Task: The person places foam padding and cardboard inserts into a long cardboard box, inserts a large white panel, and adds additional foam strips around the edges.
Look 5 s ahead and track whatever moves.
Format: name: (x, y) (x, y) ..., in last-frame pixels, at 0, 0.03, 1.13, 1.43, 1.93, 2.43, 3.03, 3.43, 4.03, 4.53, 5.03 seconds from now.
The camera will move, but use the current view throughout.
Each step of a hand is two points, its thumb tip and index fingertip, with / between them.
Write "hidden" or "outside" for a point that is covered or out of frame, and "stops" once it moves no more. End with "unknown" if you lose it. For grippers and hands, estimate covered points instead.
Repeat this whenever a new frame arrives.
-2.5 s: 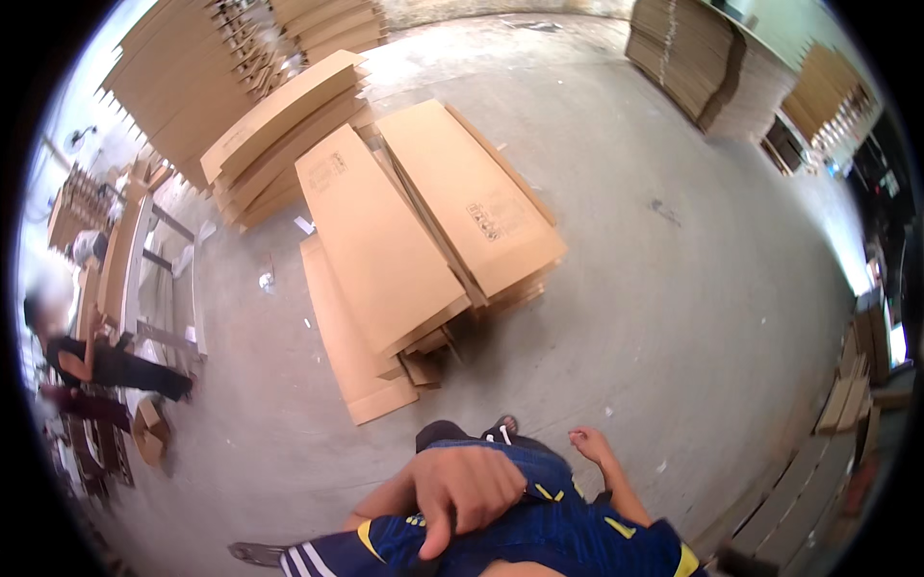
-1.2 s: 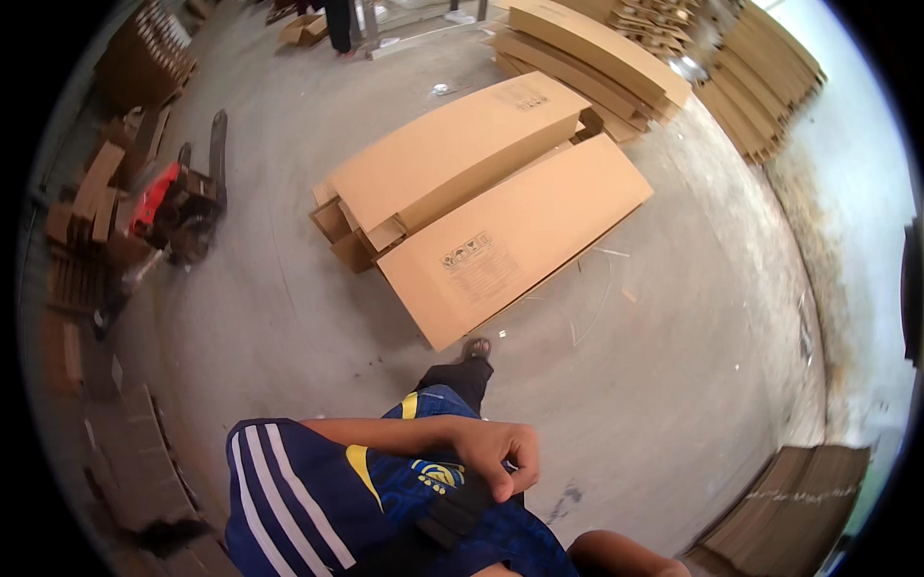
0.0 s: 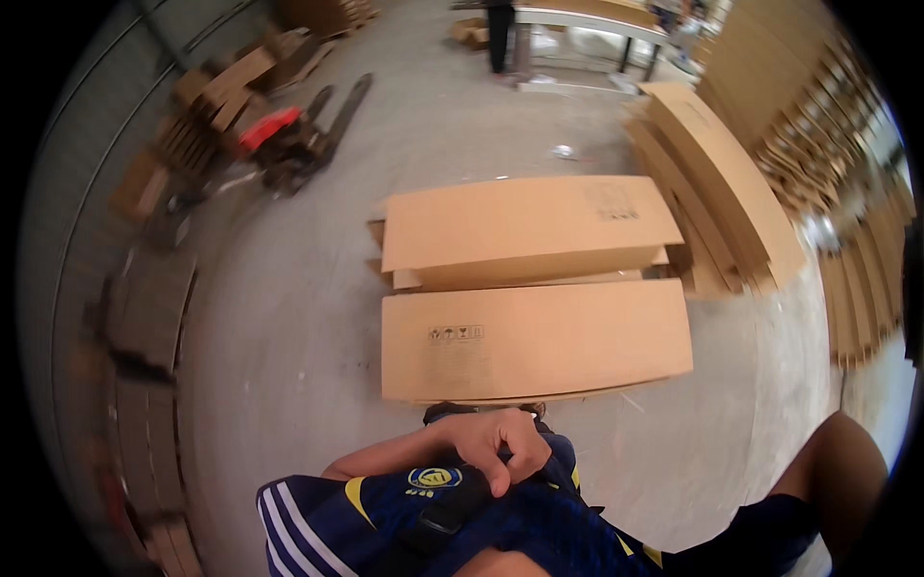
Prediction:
left hand: (491, 499)/(491, 476) (495, 502)/(494, 478) (448, 419)/(461, 413) (412, 430)/(429, 421) (357, 469)/(379, 460) (349, 430)/(366, 433) (336, 438)/(352, 441) (363, 435)/(371, 435) (429, 360)/(439, 380) (365, 297)/(377, 326) (230, 271)/(245, 293)
right hand: (841, 424)/(851, 406) (834, 411)/(844, 393) (411, 409)/(404, 403) (407, 409)/(399, 403) (433, 375)/(425, 366) (457, 388)/(459, 376) (418, 388)/(415, 375) (472, 399)/(473, 388) (504, 331)/(502, 323) (451, 336)/(447, 327) (372, 288)/(374, 283)

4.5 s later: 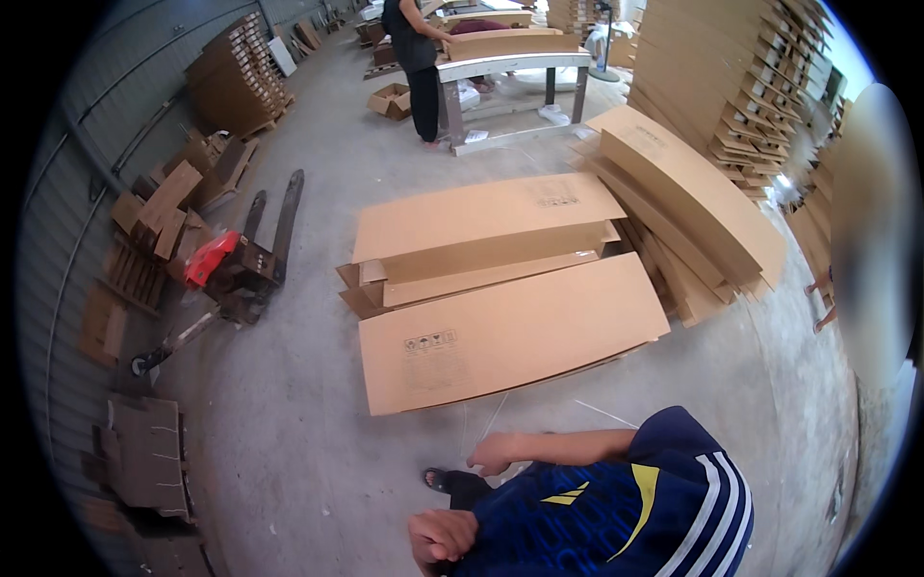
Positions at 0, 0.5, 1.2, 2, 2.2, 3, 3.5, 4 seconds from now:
left hand: (437, 563)/(450, 566) (245, 521)/(269, 531) (161, 323)/(171, 342) (241, 147)/(240, 158) (277, 112)/(273, 123) (379, 59)/(378, 62) (403, 53)/(402, 57) (411, 61)/(410, 64)
right hand: (484, 477)/(474, 466) (380, 446)/(379, 436) (358, 303)/(379, 289) (312, 332)/(316, 337) (338, 274)/(338, 280) (347, 207)/(345, 213) (414, 148)/(418, 153) (371, 190)/(374, 196)

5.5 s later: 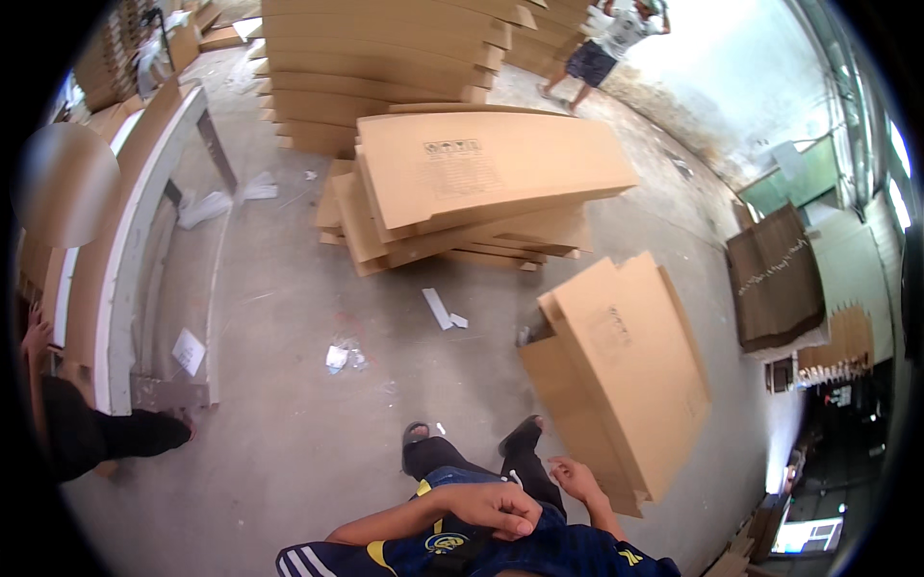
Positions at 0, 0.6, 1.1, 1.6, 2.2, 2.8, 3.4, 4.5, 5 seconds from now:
folded cardboard corner insert: hidden hidden (76, 278) (76, 278) (93, 317) (144, 97) (165, 62) (107, 113) (119, 123)
large white foam sheet: (84, 202) (84, 202) (84, 202) (84, 202) (84, 202) (84, 202) (112, 212) (105, 197) (128, 256)
left hand: (527, 532)/(509, 537) (469, 407)/(465, 420) (193, 258)/(216, 252) (180, 125)/(182, 130) (92, 324)/(88, 337) (139, 113)/(139, 117) (133, 136)/(128, 141) (124, 106)/(116, 109) (148, 138)/(132, 144)
right hand: (554, 468)/(552, 462) (466, 352)/(462, 347) (348, 249)/(348, 253) (347, 222)/(347, 229) (265, 75)/(265, 81) (159, 68)/(151, 82) (173, 50)/(171, 60) (114, 110)/(114, 113) (132, 121)/(127, 124)

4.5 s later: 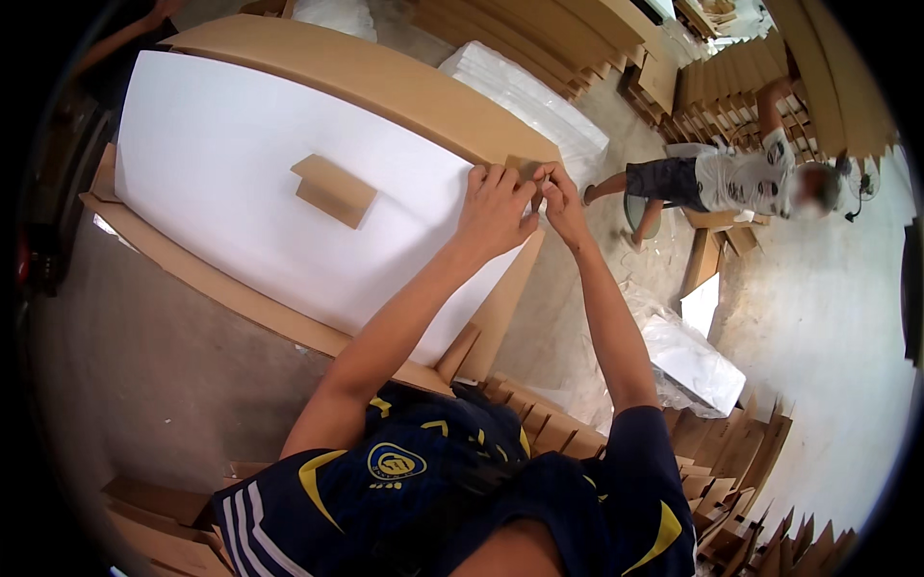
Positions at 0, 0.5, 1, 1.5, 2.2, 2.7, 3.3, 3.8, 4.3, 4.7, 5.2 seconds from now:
folded cardboard corner insert: (523, 170) (508, 195) (522, 192) (522, 192) (522, 192) (522, 192) (522, 192) (522, 192) (522, 192) (522, 192) (511, 218)
folded cardboard corner insert: (333, 190) (333, 190) (362, 207) (506, 312) (596, 315) (502, 362) (463, 352) (459, 353) (435, 355) (470, 375) (411, 399)
large white foam sheet: (310, 202) (299, 199) (310, 217) (310, 217) (324, 219) (329, 209) (344, 216) (338, 212) (331, 187) (328, 217) (328, 217)
left hand: (529, 218)/(528, 196) (474, 249)/(483, 207) (388, 187)/(375, 165) (497, 282)/(487, 279) (456, 293)/(453, 244) (471, 270)/(471, 228) (468, 264)/(476, 230) (463, 272)/(470, 229) (451, 289)/(463, 226) (436, 286)/(444, 231) (432, 315)/(443, 267)
right hand: (541, 180)/(538, 178) (516, 219)/(518, 204) (512, 290)/(509, 280) (501, 308)/(494, 276) (566, 307)/(552, 304) (463, 363)/(471, 349) (438, 365)/(443, 356) (450, 357)/(447, 353) (421, 357)/(420, 346) (466, 377)/(450, 365) (504, 230)/(510, 205)

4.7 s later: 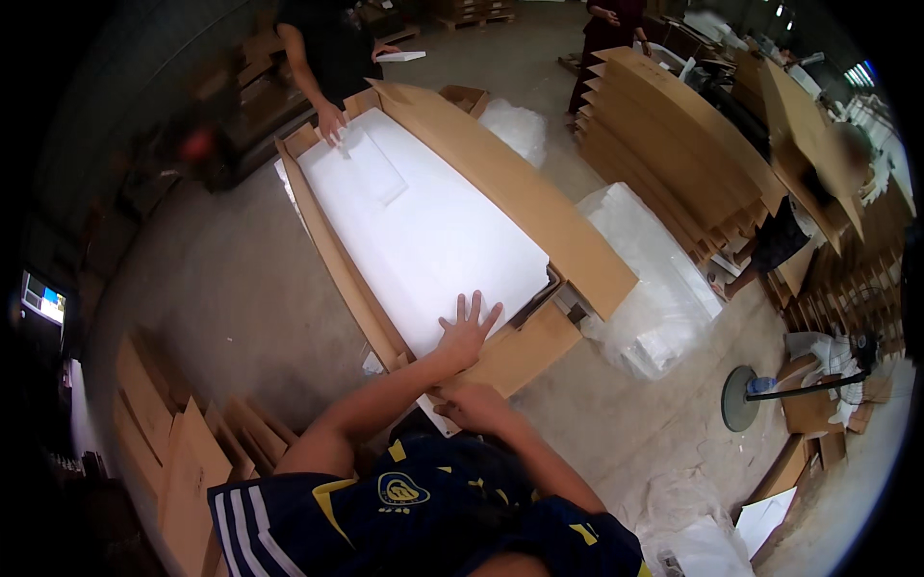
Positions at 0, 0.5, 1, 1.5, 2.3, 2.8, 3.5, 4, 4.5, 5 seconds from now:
folded cardboard corner insert: (554, 278) (542, 299) (547, 295) (530, 292) (533, 294) (519, 296) stops
folded cardboard corner insert: (433, 392) (378, 376) (378, 376) (378, 376) (378, 376) (378, 376) (378, 376) (378, 376) (381, 400) (365, 389)
white foam strip: (374, 164) (374, 164) (374, 164) (374, 164) (374, 164) (374, 164) (381, 230) (446, 257) (418, 271) (442, 335)
left hand: (473, 346)/(497, 302) (455, 362)/(479, 325) (455, 368)/(481, 335) (500, 345)/(506, 297) (489, 345)/(517, 303) (508, 340)/(511, 328) (415, 270)/(382, 251) (400, 357)/(419, 320) (394, 410)/(390, 409) (363, 394)/(355, 405)
right hand: (438, 407)/(434, 394) (541, 316)/(554, 297) (552, 306)/(564, 292) (534, 312)/(538, 302) (532, 314)/(536, 307) (529, 327)/(531, 319) (511, 320)/(511, 311) (485, 275)/(466, 242) (495, 274)/(492, 257) (495, 344)/(479, 331)

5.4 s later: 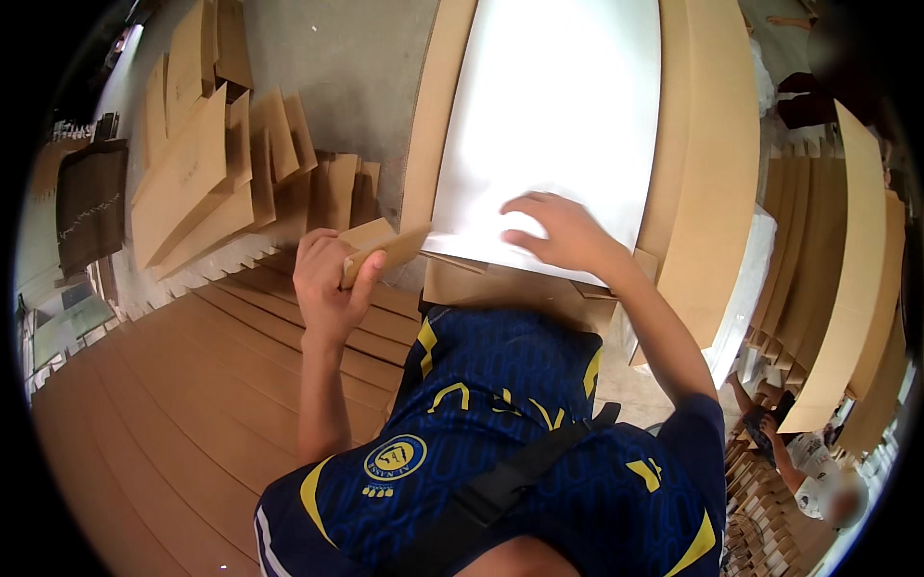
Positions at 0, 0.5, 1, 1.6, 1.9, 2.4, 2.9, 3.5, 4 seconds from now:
folded cardboard corner insert: (383, 247) (415, 293) (414, 213) (457, 232) (440, 238) (430, 226) (479, 248) (479, 248) hidden
white foam strip: (520, 252) (502, 250) (533, 203) (567, 157) (566, 168) (569, 202) (555, 261) (549, 243) (593, 294)
left hand: (384, 250)/(363, 256) (445, 289)/(436, 268) (430, 230)/(423, 197) (466, 239)/(460, 226) (450, 243)/(419, 232) (441, 253)/(427, 238) (462, 236)/(462, 218) (519, 217)/(520, 198) (596, 212)/(611, 162)
right hand: (510, 235)/(510, 217) (449, 223)/(437, 214) (480, 167)/(484, 157) (558, 113)/(558, 103) (536, 143)/(538, 117) (502, 191)/(478, 162) (483, 258)/(474, 231) (574, 260)/(583, 251) (609, 289)/(609, 285)

